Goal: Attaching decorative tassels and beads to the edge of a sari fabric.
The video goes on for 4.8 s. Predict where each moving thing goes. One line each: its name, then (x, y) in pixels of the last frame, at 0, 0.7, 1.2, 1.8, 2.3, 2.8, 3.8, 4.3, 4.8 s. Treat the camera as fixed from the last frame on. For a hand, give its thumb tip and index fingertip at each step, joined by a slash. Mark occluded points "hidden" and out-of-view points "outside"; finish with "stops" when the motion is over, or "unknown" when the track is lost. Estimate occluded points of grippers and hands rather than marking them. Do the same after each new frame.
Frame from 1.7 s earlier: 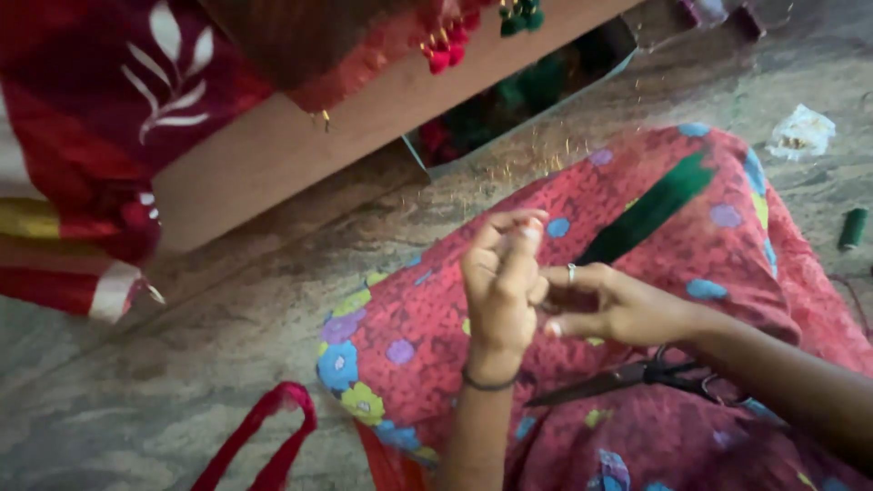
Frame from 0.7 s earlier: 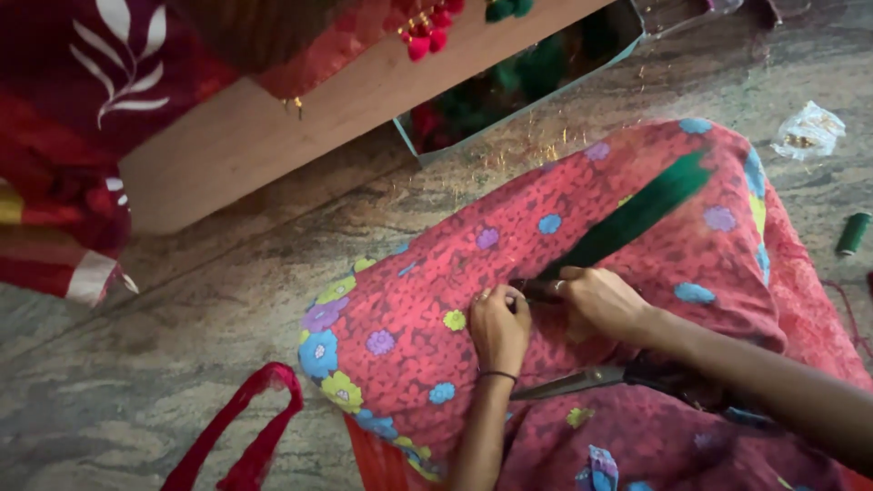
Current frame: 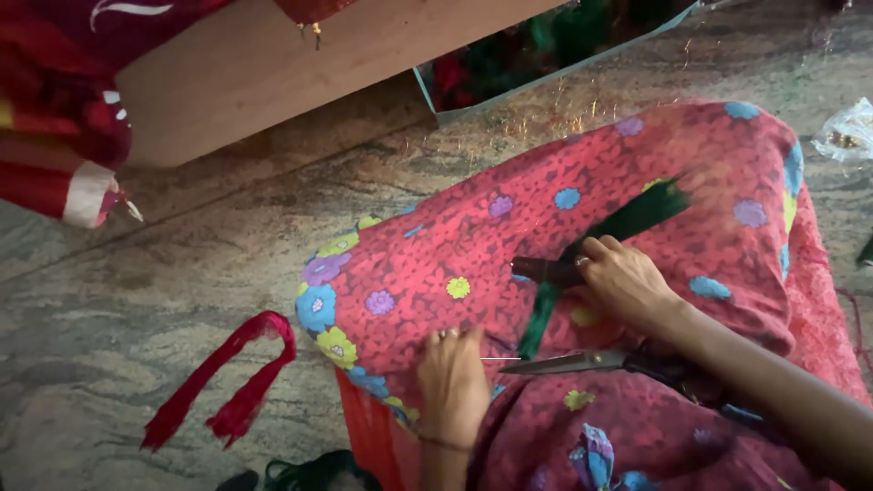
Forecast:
dark brown comb: (562, 273) (589, 248) (588, 253) (641, 313) stops
sewing needle: hidden hidden (636, 231) (613, 213) (482, 236) (454, 236) (447, 239) (453, 250) (463, 257)
small gold bead: hidden hidden hidden hidden (456, 218) (440, 228) (437, 232) (446, 244) (456, 252)
left hand: (476, 353)/(479, 329) (515, 264)/(522, 256) (506, 260)/(510, 262) (497, 264)/(493, 262) (451, 229)/(457, 219) (433, 234)/(442, 225) (428, 242)/(441, 227) (430, 248)/(444, 235) (440, 257)/(443, 241)
right hand: (581, 294)/(582, 271) (619, 273)/(627, 263) (626, 257)/(625, 247) (624, 236)/(617, 211) (505, 255)/(496, 240) (483, 257)/(478, 244) (476, 260)/(473, 249) (473, 262)/(476, 252) (477, 271)/(478, 263)

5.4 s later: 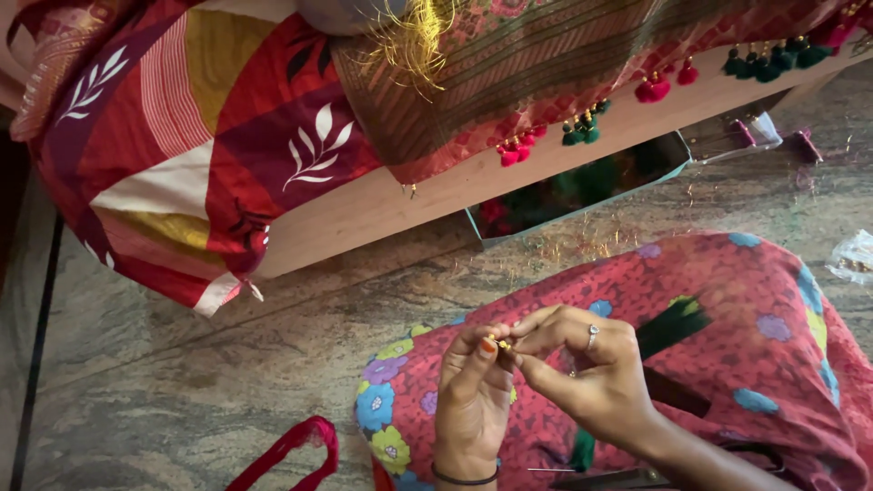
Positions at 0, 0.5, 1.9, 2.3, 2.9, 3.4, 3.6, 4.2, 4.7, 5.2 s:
sewing needle: (510, 348) (515, 334) (446, 237) (444, 239) hidden hidden hidden hidden hidden hidden
left hand: (485, 344)/(489, 332) (500, 336)/(498, 325) (421, 236)/(433, 233) (419, 235)/(435, 231) (429, 234)/(440, 233) (431, 234)/(441, 229) (415, 236)/(436, 241) (432, 230)/(441, 227) stops
right hand: (522, 360)/(523, 352) (527, 338)/(518, 319) (460, 245)/(456, 242) (456, 243)/(453, 239) (457, 243)/(455, 240) (457, 244)/(454, 241) (456, 242)/(453, 239) (473, 235)/(471, 222) (469, 226)/(471, 220) (466, 229)/(463, 224)

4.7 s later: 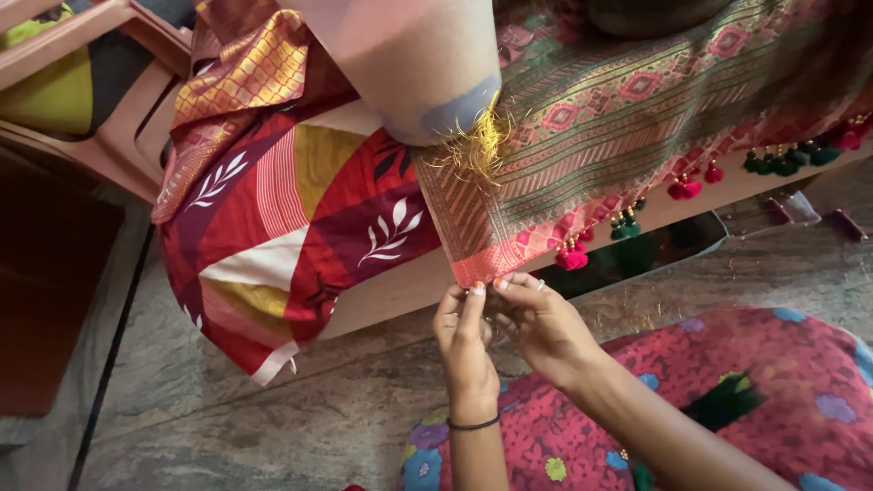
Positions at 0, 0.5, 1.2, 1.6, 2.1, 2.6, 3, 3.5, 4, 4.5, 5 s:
left hand: (474, 286)/(482, 285) (475, 287)/(482, 285) (496, 284)/(495, 277) (493, 286)/(495, 279) (497, 284)/(502, 282) (499, 283)/(502, 279) (491, 283)/(496, 278) (440, 290)/(475, 297) (474, 314)/(486, 301) (543, 354)/(547, 358) (587, 398)/(584, 410)
right hand: (507, 285)/(509, 279) (504, 287)/(502, 283) (525, 301)/(520, 291) (525, 289)/(519, 281) (521, 285)/(520, 285) (522, 284)/(523, 280) (519, 284)/(518, 280) (500, 314)/(494, 305) (524, 301)/(518, 298) (592, 311)/(587, 309) (602, 402)/(598, 394)

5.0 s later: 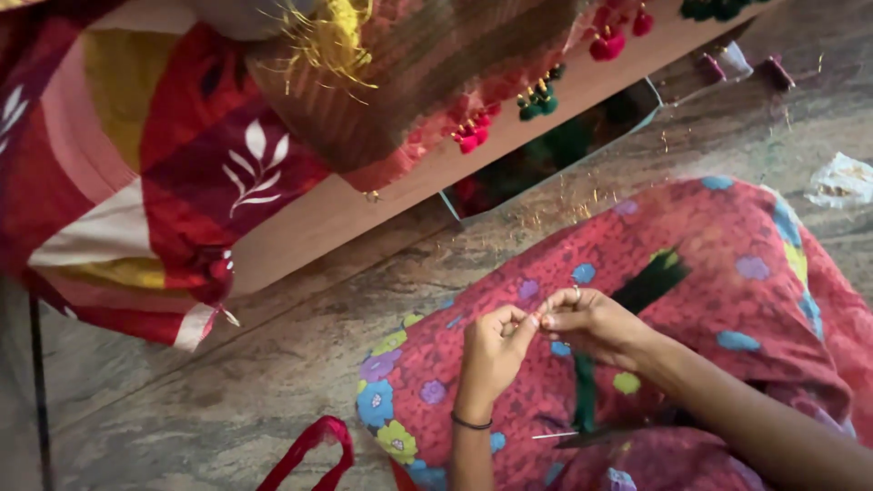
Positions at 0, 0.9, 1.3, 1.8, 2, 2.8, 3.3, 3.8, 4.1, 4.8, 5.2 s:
sewing needle: hidden hidden (490, 192) (418, 225) (413, 236) (407, 240) hidden hidden hidden hidden hidden
left hand: (533, 318)/(532, 329) (512, 346)/(510, 355) (407, 243)/(400, 234) (378, 227)/(390, 221) (379, 232)/(393, 232) (373, 234)/(386, 235) (370, 239)/(386, 239) (376, 234)/(391, 236) (383, 237)/(397, 238) (384, 237)/(394, 231) (382, 240)/(390, 235)
right hand: (550, 318)/(546, 310) (521, 332)/(517, 349) (485, 212)/(472, 207) (431, 238)/(428, 232) (425, 237)/(422, 230) (420, 241)/(416, 234) (402, 241)/(396, 212) (422, 242)/(414, 222) (414, 236)/(407, 234) (425, 238)/(421, 235) (412, 245)/(412, 240)

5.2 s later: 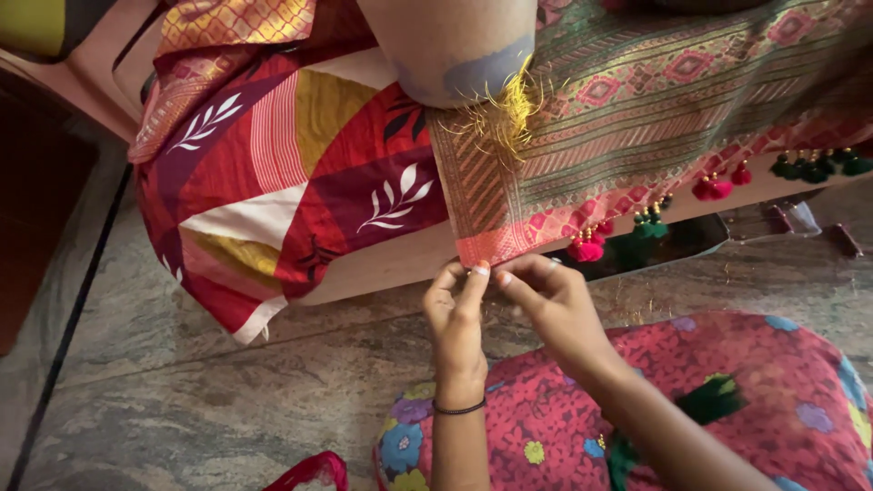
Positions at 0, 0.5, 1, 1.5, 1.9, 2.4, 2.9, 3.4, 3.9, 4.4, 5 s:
small gold bead: hidden hidden hidden hidden hidden (500, 294) (496, 337) (496, 337) (494, 331) (480, 264) (490, 269)
green thread strand: hidden hidden (510, 333) (508, 310) (524, 328) (507, 277) (502, 279) (500, 280) (503, 279) (496, 279) (489, 279)
left hand: (481, 267)/(487, 265) (475, 278)/(486, 275) (489, 285)/(497, 278) (482, 280)/(493, 274) (485, 273)/(495, 268) (496, 304)/(495, 297) (498, 343)/(487, 337) (496, 345)/(486, 341) (491, 345)/(490, 335) (472, 271)/(478, 270) (475, 288)/(475, 291)
right hand: (507, 279)/(505, 275) (516, 288)/(514, 280) (542, 339)/(535, 342) (540, 383)/(536, 388) (561, 408)/(558, 414) (551, 297)/(540, 294) (525, 302)/(510, 301) (525, 301)/(510, 299) (519, 349)/(506, 341) (507, 416)/(500, 404) (503, 292)/(503, 283)

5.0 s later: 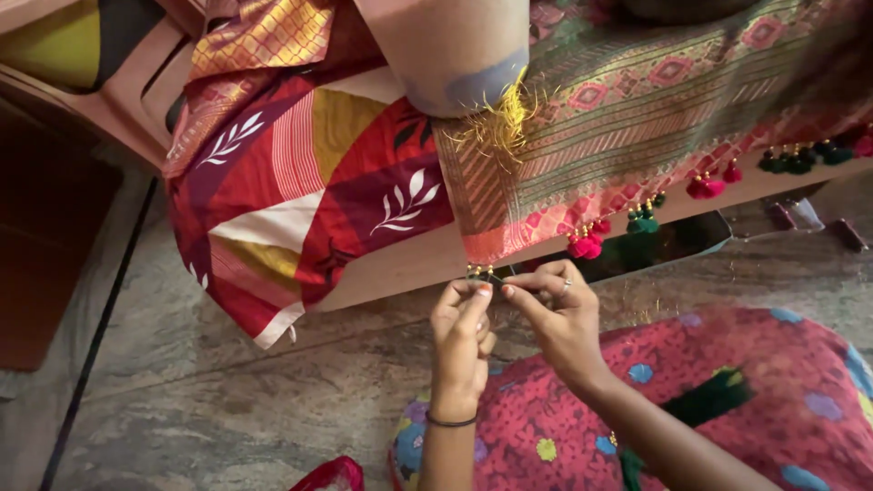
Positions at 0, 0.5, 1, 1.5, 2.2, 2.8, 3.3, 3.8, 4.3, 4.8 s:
green thread strand: (495, 280) (490, 276) (497, 278) (505, 279) (516, 281) (503, 276) (498, 284) (504, 283) (486, 293) (497, 282)
left hand: (482, 288)/(482, 292) (483, 285)/(482, 290) (486, 289)/(487, 296) (481, 262)/(497, 268) (500, 266)/(507, 267) (489, 290)/(492, 292) (482, 298)/(487, 298) (485, 276)/(506, 275) (498, 296)/(496, 286) (478, 286)/(488, 295)
right hand: (509, 291)/(508, 283) (513, 282)/(500, 275) (516, 289)/(519, 281) (519, 306)/(501, 291) (520, 257)/(522, 251) (522, 285)/(515, 282) (520, 287)/(515, 284) (529, 307)/(513, 292) (526, 317)/(510, 300) (521, 309)/(511, 300)

